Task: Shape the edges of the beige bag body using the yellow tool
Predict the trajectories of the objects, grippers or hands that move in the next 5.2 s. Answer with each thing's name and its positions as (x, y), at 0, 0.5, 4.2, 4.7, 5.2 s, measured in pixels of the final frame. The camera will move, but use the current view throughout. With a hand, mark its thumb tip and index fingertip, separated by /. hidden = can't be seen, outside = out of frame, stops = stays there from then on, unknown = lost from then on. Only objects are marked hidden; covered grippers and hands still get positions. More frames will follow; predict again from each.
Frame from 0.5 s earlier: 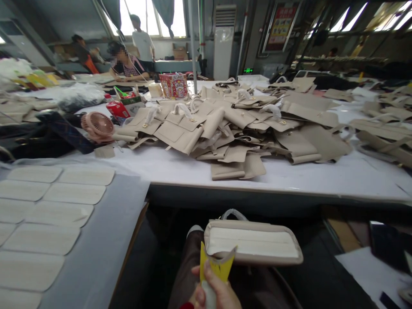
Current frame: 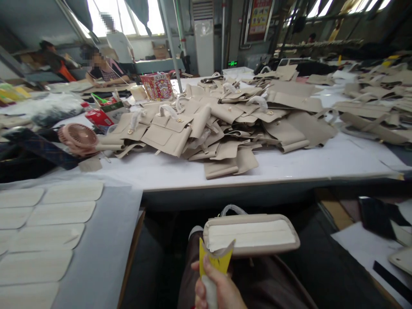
yellow scraper tool: (213, 266) (212, 265) (283, 164) stops
beige base panel with studs: hidden hidden outside outside (265, 254)
right hand: (204, 252)/(193, 267) (206, 251)/(195, 270) outside outside (313, 236)/(300, 240)

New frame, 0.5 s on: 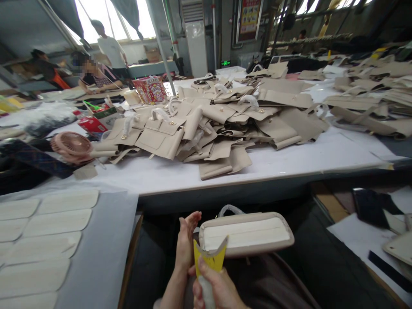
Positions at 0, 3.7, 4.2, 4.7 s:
yellow scraper tool: (209, 265) (276, 161) stops
beige base panel with studs: hidden outside outside (258, 251)
right hand: (201, 252)/(191, 272) outside outside (303, 231)/(292, 236)

